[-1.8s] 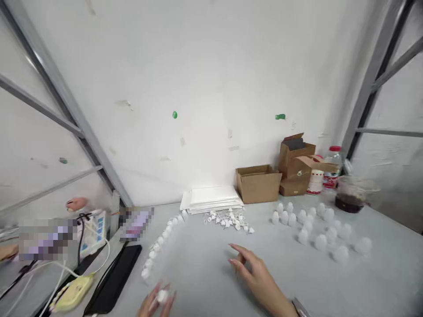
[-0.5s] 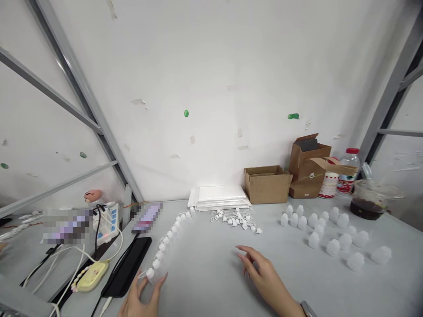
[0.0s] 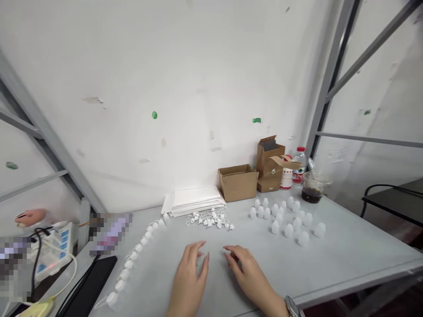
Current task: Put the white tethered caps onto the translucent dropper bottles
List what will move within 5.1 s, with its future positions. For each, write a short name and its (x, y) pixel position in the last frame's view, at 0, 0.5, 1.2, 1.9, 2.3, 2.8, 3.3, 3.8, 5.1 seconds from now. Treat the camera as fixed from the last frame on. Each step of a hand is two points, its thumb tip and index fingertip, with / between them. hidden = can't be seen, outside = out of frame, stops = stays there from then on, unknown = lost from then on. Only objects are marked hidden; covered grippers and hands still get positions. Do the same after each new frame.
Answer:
translucent dropper bottle: (252, 213) (254, 211) (249, 222) (246, 222) (249, 226) (233, 229) (226, 237) (226, 236) (230, 233)
small dropper nozzle tip: hidden hidden hidden hidden (194, 218) (188, 212) (203, 216) (218, 225) (229, 226)
left hand: (204, 257)/(203, 244) (210, 226)/(213, 220) (194, 228)/(195, 220) (198, 225)/(197, 227) (195, 220)/(197, 218) (193, 208)/(191, 213) (205, 212)/(204, 215) (222, 219)/(220, 223) (227, 224)/(233, 225)
right hand: (229, 254)/(223, 249) (255, 212)/(258, 209) (248, 220)/(247, 220) (246, 223)/(246, 221) (242, 221)/(245, 223) (231, 227)/(228, 226) (226, 241)/(223, 238) (226, 241)/(225, 241) (228, 235)/(226, 245)

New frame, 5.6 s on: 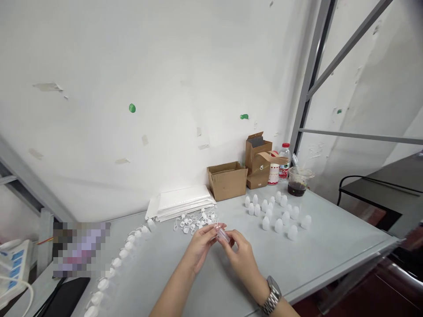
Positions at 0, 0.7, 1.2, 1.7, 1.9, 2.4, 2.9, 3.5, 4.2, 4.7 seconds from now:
right hand: (220, 236)/(220, 240) (224, 234)/(219, 243) (225, 231)/(221, 240) (221, 235)/(220, 241) (224, 233)/(221, 245) (226, 231)/(219, 243) (225, 231)/(220, 244) (226, 229)/(221, 245) (221, 233)/(217, 237) (221, 233)/(220, 245)

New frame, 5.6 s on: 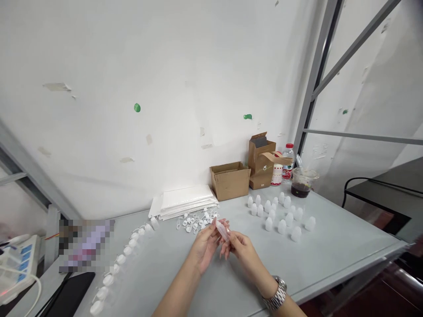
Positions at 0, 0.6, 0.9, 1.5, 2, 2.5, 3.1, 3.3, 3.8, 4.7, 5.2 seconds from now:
left hand: (218, 222)/(224, 221) (219, 227)/(222, 222) (218, 221)/(224, 220) (215, 226)/(224, 218) (215, 227)/(220, 222) (214, 230)/(217, 225) (216, 228)/(223, 221) (216, 228)/(223, 219) (218, 221)/(222, 222) (197, 223)/(194, 224) (194, 220)/(194, 219)
right hand: (228, 229)/(223, 243) (223, 238)/(222, 240) (225, 234)/(220, 241) (225, 235)/(222, 237) (223, 236)/(221, 239) (222, 239)/(221, 242) (222, 236)/(220, 240) (222, 235)/(222, 242) (225, 233)/(221, 244) (225, 234)/(222, 240) (222, 238)/(220, 240)

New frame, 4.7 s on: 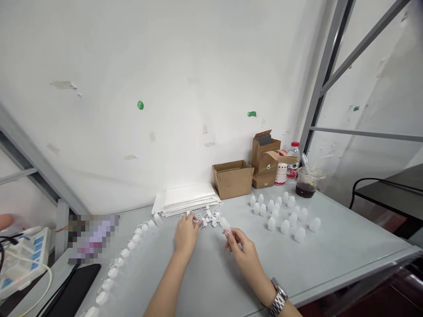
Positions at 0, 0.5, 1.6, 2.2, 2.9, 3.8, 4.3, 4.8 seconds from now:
translucent dropper bottle: (225, 226) (225, 233) (223, 233) (224, 236) (222, 234) (223, 237) (218, 238) (221, 232)
white tethered cap: hidden (196, 218) (214, 223) (218, 226) (219, 225) (215, 232) (211, 232) (214, 226)
left hand: (199, 221)/(196, 221) (197, 218)/(196, 217) (219, 222)/(216, 221) (220, 223)/(220, 222) (218, 221)/(220, 219) (219, 225)/(220, 228) (215, 220)/(214, 220) (205, 215)/(209, 210)
right hand: (227, 233)/(224, 238) (224, 236)/(222, 238) (223, 238)/(227, 241) (224, 237)/(225, 242) (226, 231)/(221, 242) (222, 238)/(222, 242) (222, 241)/(220, 245) (224, 235)/(223, 243)

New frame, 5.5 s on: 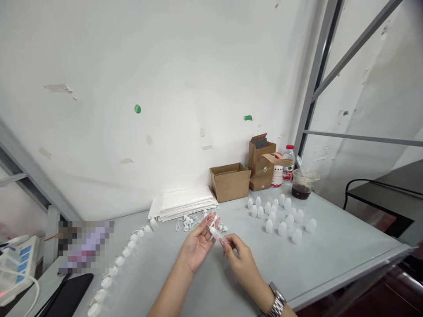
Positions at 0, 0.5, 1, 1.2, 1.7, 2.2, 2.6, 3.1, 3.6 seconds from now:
translucent dropper bottle: (219, 236) (219, 236) (219, 236) (219, 236) (220, 238) (220, 234) (221, 235) (213, 237) outside
white tethered cap: (213, 229) (213, 231) (213, 230) (213, 231) (214, 232) (214, 228) (216, 230) (208, 234) outside
left hand: (207, 220)/(209, 215) (206, 221)/(207, 218) (207, 223)/(207, 219) (207, 223)/(208, 220) (210, 225)/(212, 222) (208, 218)/(213, 220) (213, 222)/(214, 223) (218, 239)/(217, 232) outside
right hand: (223, 240)/(222, 248) (223, 240)/(222, 247) (223, 241)/(222, 247) (222, 241)/(223, 247) (222, 243)/(222, 249) (223, 239)/(221, 245) (224, 238)/(222, 245) (225, 242)/(217, 243) (218, 251)/(216, 259)

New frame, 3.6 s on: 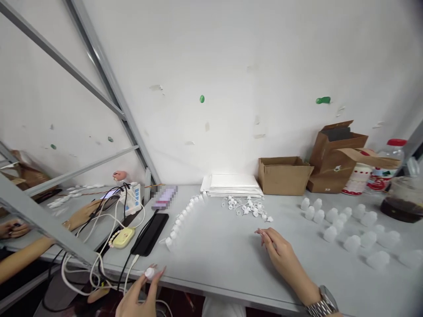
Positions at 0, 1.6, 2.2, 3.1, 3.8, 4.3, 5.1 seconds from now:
translucent dropper bottle: (150, 275) (167, 248) stops
white tethered cap: (149, 272) (166, 247) stops
translucent dropper bottle: (330, 233) (330, 233) (333, 230) (279, 238) (265, 227) (259, 222) (261, 223)
small dropper nozzle tip: hidden hidden hidden (232, 201) (251, 209) (254, 213) (258, 215)
left hand: (156, 278)/(156, 271) (222, 266)/(222, 253) (243, 209)/(242, 204) (237, 202)/(237, 204) (251, 208)/(253, 206) (254, 209)/(247, 199) (258, 214)/(264, 216)
right hand: (262, 233)/(258, 240) (263, 238)/(259, 240) (327, 227)/(336, 234) (270, 232)/(273, 235) (264, 224)/(261, 225) (258, 227)/(256, 227) (258, 225)/(256, 228)

